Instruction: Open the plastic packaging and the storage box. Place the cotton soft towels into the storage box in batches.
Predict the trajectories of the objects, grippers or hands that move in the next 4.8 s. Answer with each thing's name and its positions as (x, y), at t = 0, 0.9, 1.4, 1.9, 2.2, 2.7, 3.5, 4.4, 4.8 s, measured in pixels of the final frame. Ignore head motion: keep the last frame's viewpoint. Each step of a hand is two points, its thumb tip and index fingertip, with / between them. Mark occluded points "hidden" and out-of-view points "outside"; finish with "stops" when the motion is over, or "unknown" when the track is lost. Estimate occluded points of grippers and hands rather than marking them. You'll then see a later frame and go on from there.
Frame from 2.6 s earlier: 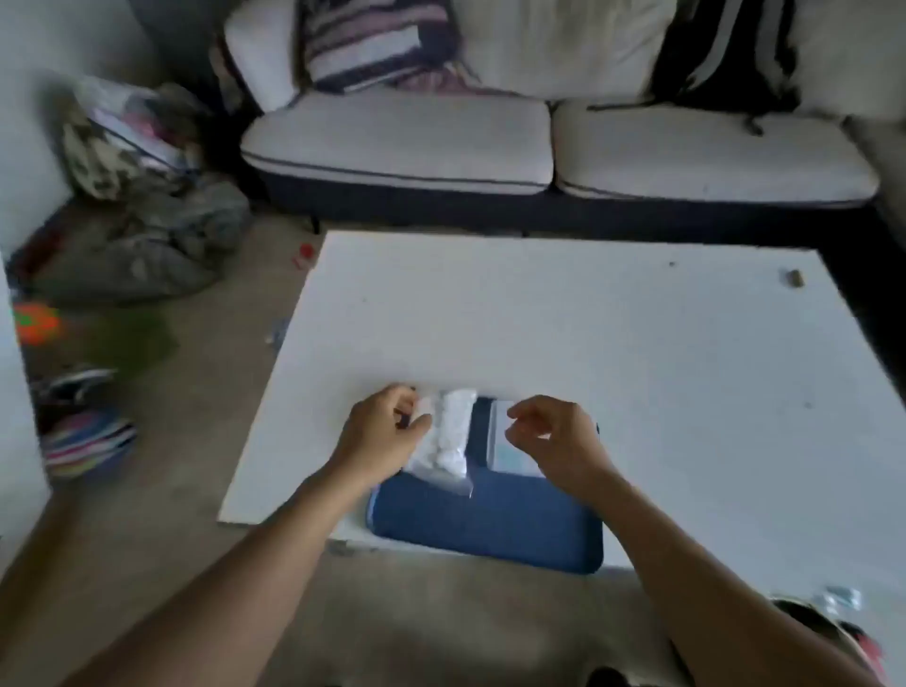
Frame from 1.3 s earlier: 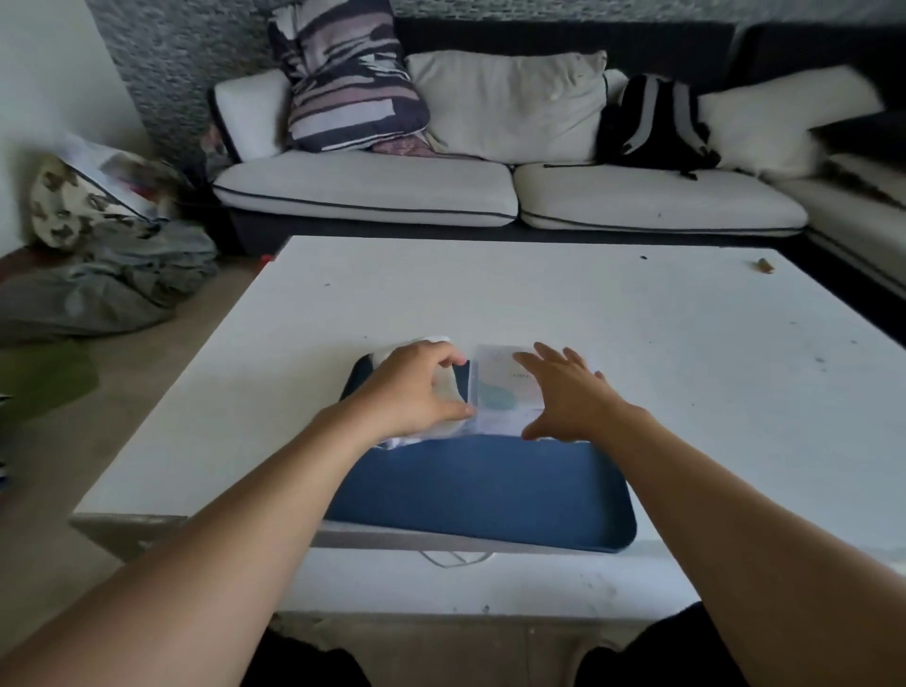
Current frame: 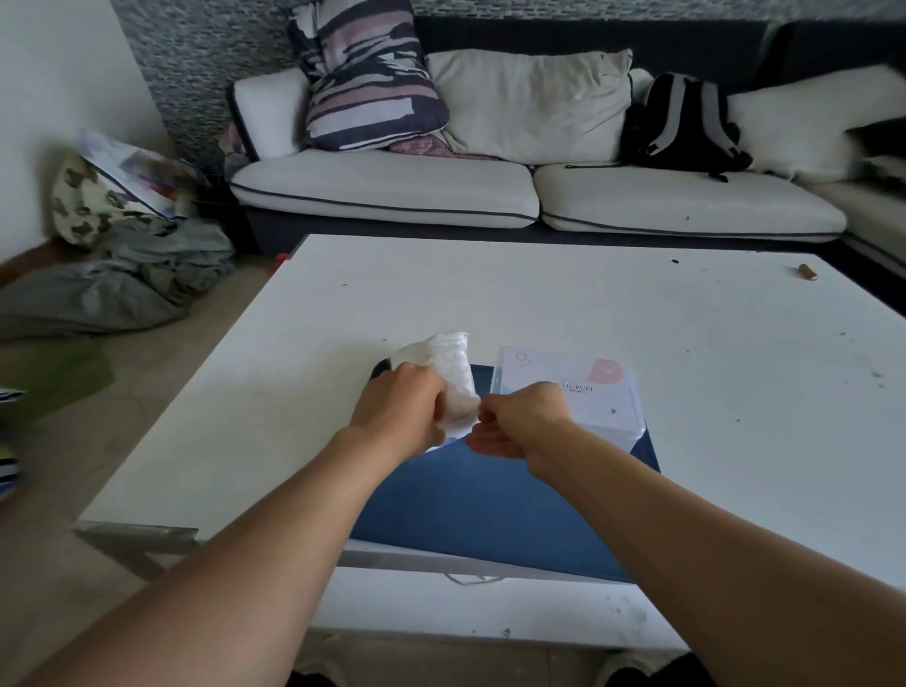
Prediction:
clear plastic bag of cotton towels: (442, 375) (464, 334) (474, 337) (487, 333) (451, 356) (450, 391) (431, 392) (433, 414) (443, 399)
translucent storage box with hinged lid: (573, 394) (573, 394) (573, 394) (573, 394) (573, 394) (573, 394) (569, 420) (580, 441) (580, 441)
left hand: (439, 425)/(430, 422) (464, 370)/(467, 361) (468, 364)/(458, 360) (466, 343)/(455, 353) (386, 308)/(387, 311) (419, 394)/(433, 366) (525, 454)/(502, 415) (400, 507)/(407, 391) (432, 366)/(420, 381)
right hand: (484, 412)/(485, 423) (462, 354)/(461, 371) (473, 366)/(467, 380) (489, 368)/(484, 385) (504, 385)/(504, 396) (488, 435)/(508, 442) (561, 408)/(557, 380) (504, 424)/(509, 421) (462, 407)/(457, 397)

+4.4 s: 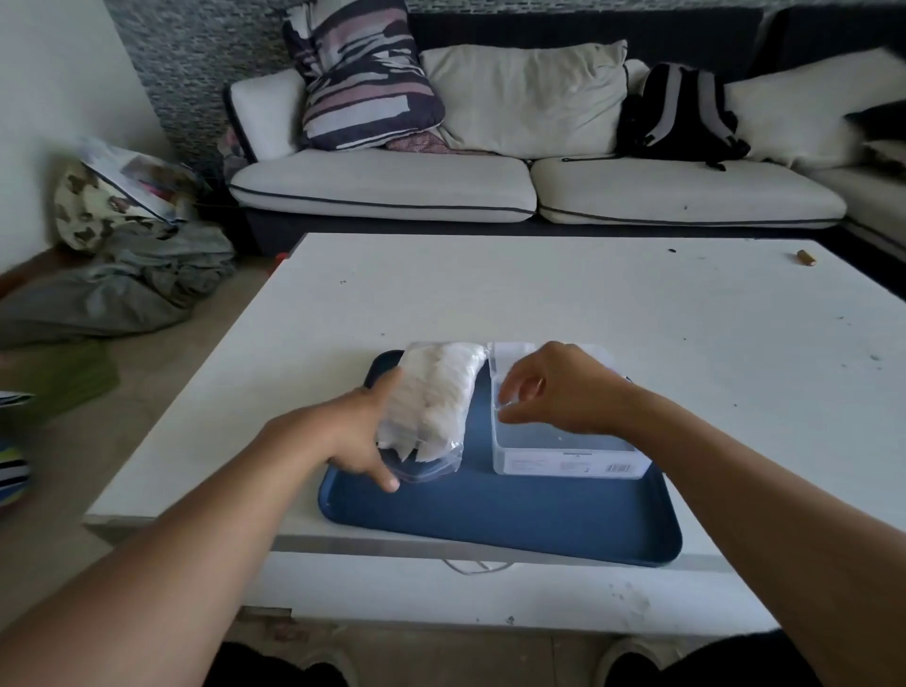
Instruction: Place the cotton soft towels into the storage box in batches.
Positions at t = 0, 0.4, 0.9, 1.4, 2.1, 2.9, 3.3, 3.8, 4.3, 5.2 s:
clear plastic bag of cotton towels: (432, 404) (440, 388) (462, 371) (455, 379) (428, 399) (420, 377) (420, 377) (420, 377) (420, 377) (425, 392)
translucent storage box with hinged lid: (566, 436) (566, 436) (566, 436) (566, 436) (566, 436) (566, 436) (566, 436) (566, 436) (585, 425) (543, 417)
small stack of white cotton towels: hidden hidden hidden hidden (465, 367) (503, 347) (509, 346) (609, 406) (621, 420) (618, 409)
left hand: (400, 494)/(406, 382) (429, 356)/(417, 371) (447, 342)/(425, 362) (431, 390)/(428, 369) (421, 428)/(410, 378) (474, 323)/(477, 333) (483, 324)/(499, 333) (556, 430)/(542, 417) (526, 462)/(521, 463) (410, 418)/(382, 399)
right hand: (501, 411)/(505, 409) (459, 396)/(455, 386) (483, 376)/(492, 339) (492, 391)/(484, 365) (467, 378)/(467, 344) (489, 320)/(474, 349) (488, 324)/(487, 362) (606, 394)/(637, 399) (619, 411)/(640, 397) (442, 447)/(446, 429)

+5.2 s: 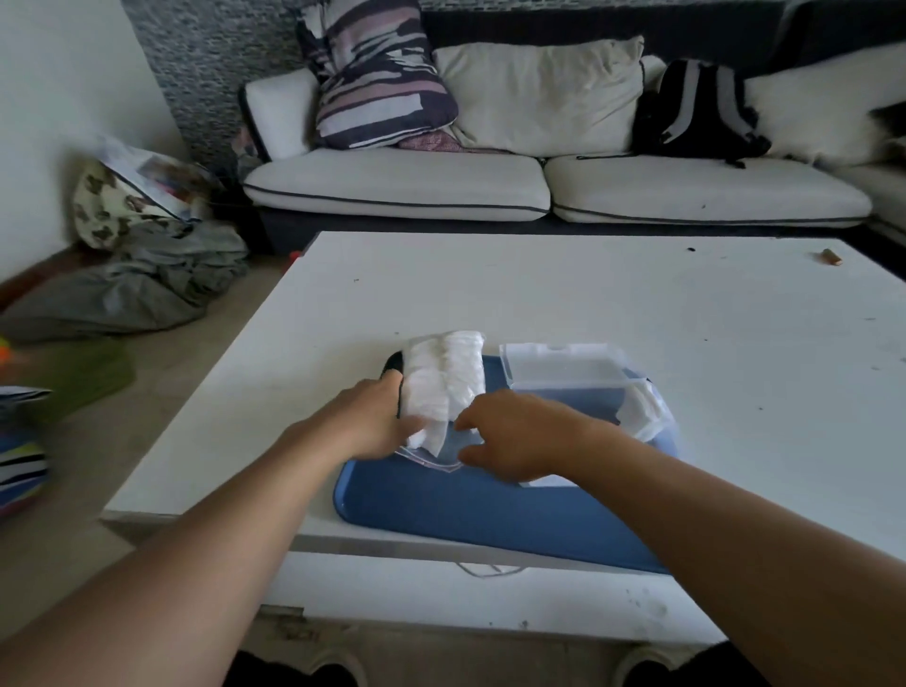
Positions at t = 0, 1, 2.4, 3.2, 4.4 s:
clear plastic bag of cotton towels: (440, 392) (439, 393) (456, 430) stops
thick stack of white cotton towels: hidden hidden (508, 335) (521, 345) (551, 356)
left hand: (425, 418)/(396, 398) (423, 423)/(422, 364) (479, 348)/(492, 346) (483, 360)/(490, 317) (474, 354)/(474, 369)
right hand: (458, 449)/(461, 430) (443, 432)/(453, 398) (534, 336)/(504, 327) (546, 348)/(501, 338) (577, 354)/(553, 344)

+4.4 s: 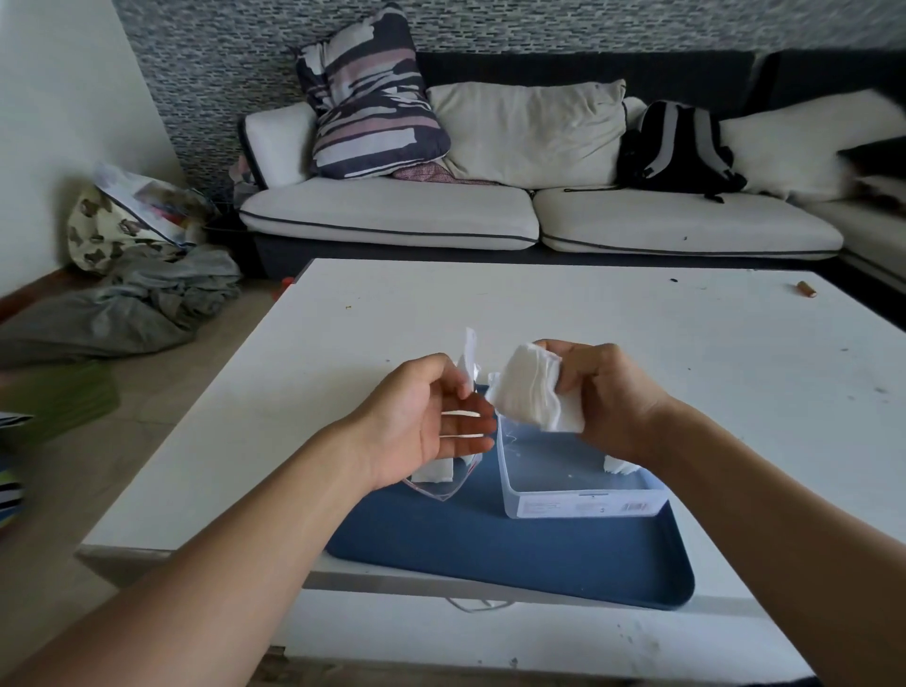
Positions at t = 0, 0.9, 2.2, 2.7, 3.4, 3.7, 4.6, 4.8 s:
thick stack of white cotton towels: (535, 388) (478, 414) (486, 417) (508, 427) (502, 429) (504, 429) (508, 409) (491, 391)
thin white cotton towel: (469, 357) (516, 384) (604, 402) (596, 434) (612, 451) (614, 448) (609, 446) (608, 445)
left hand: (461, 386)/(461, 401) (499, 395)/(479, 414) (506, 426)/(507, 371) (529, 430)/(508, 412) (523, 432)/(503, 409) (524, 433)/(504, 411) (531, 403)/(507, 392) (511, 375)/(482, 372)
right hand: (561, 387)/(538, 377) (513, 362)/(507, 370) (600, 376)/(608, 384) (608, 419)/(613, 421) (604, 425)/(627, 416) (608, 415)/(629, 410) (592, 434)/(600, 445) (526, 355)/(527, 360)

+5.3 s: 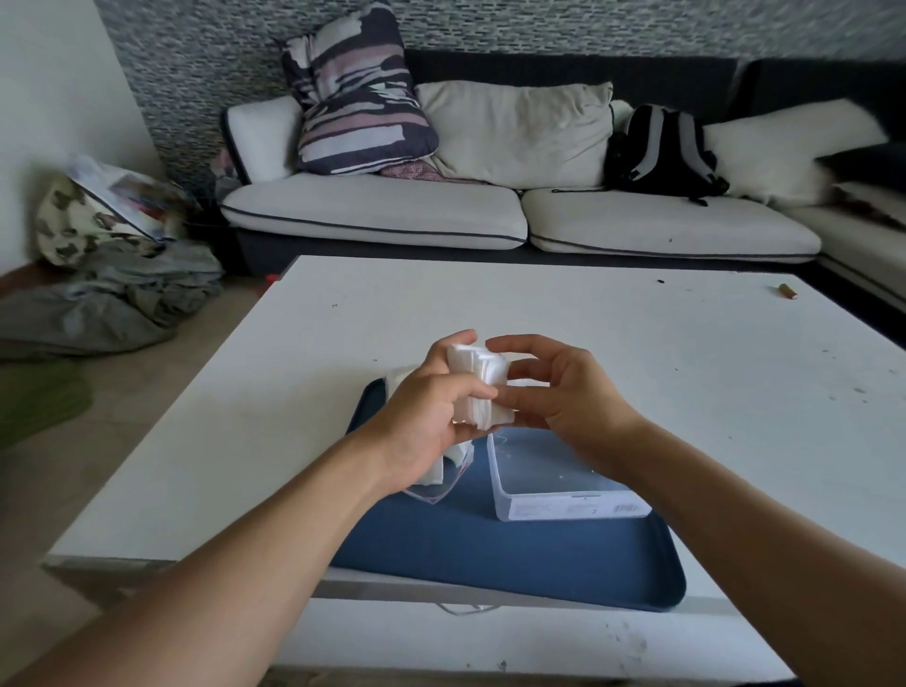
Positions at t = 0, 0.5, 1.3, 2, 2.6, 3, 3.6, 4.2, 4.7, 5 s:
thick stack of white cotton towels: (480, 385) (471, 393) (481, 410) (491, 427) (498, 400) (500, 376) (505, 399) (517, 393) (555, 449) (568, 452)
small stack of white cotton towels: hidden hidden (578, 414) (587, 453) stops
left hand: (498, 391)/(488, 336) (452, 336)/(502, 364) (490, 387)/(497, 394) (499, 368)/(508, 406) (477, 389)/(518, 391) (456, 371)/(487, 374) (470, 384)/(497, 398) (519, 409)/(517, 399) (504, 417)/(496, 416) (510, 422)/(502, 424)
right hand: (492, 392)/(487, 352) (479, 415)/(482, 368) (562, 407)/(601, 420) (599, 436)/(612, 424) (492, 409)/(483, 360) (522, 396)/(523, 369) (513, 409)/(511, 395) (516, 389)/(518, 392) (554, 427)/(585, 423) (569, 422)/(592, 414)

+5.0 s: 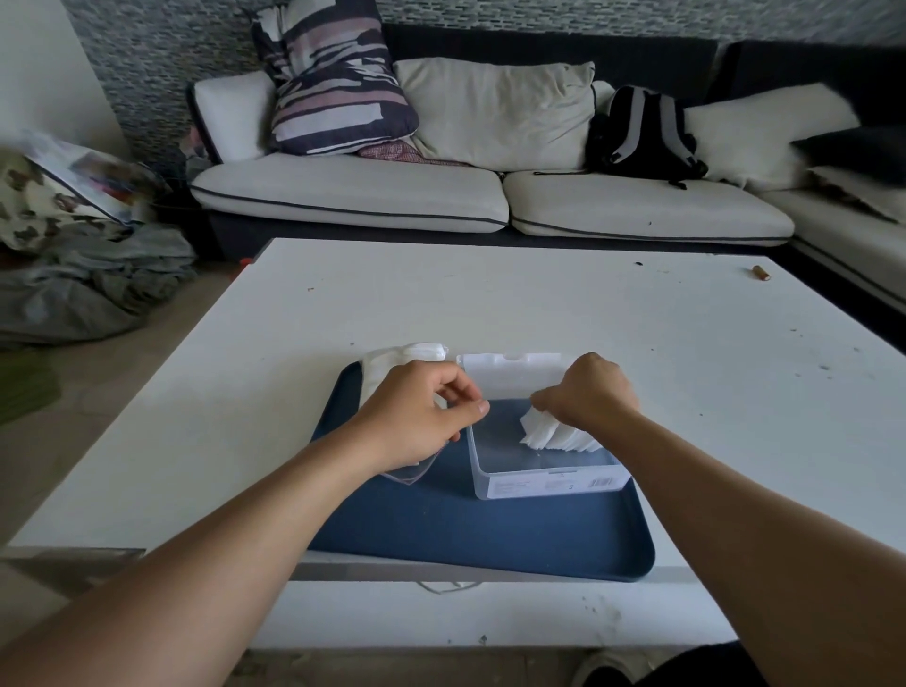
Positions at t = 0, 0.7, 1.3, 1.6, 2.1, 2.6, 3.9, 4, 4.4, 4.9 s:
clear plastic bag of cotton towels: (399, 363) (411, 424) (399, 403) (400, 389) (406, 384) (403, 381) (416, 449) stops
thick stack of white cotton towels: (541, 429) (543, 432) (516, 414) stops
stack of white cotton towels: hidden hidden hidden hidden hidden hidden (440, 360) (437, 358) (440, 341) (440, 348)
left hand: (484, 402)/(476, 404) (422, 377)/(426, 371) (365, 420)/(352, 397) (372, 389)/(370, 391) (389, 370)/(381, 379) (394, 367)/(381, 379) (426, 335)/(450, 340) (428, 329)/(452, 335) (421, 363)/(445, 339) (422, 347)/(453, 336)
right hand: (545, 402)/(568, 394) (534, 403)/(545, 408) (414, 450)/(429, 461) (416, 418)/(428, 416) (423, 405)/(430, 396) (390, 409)/(394, 369) (445, 355)/(443, 321) (443, 350)/(442, 323) (465, 314)/(463, 308) (457, 331)/(454, 323)

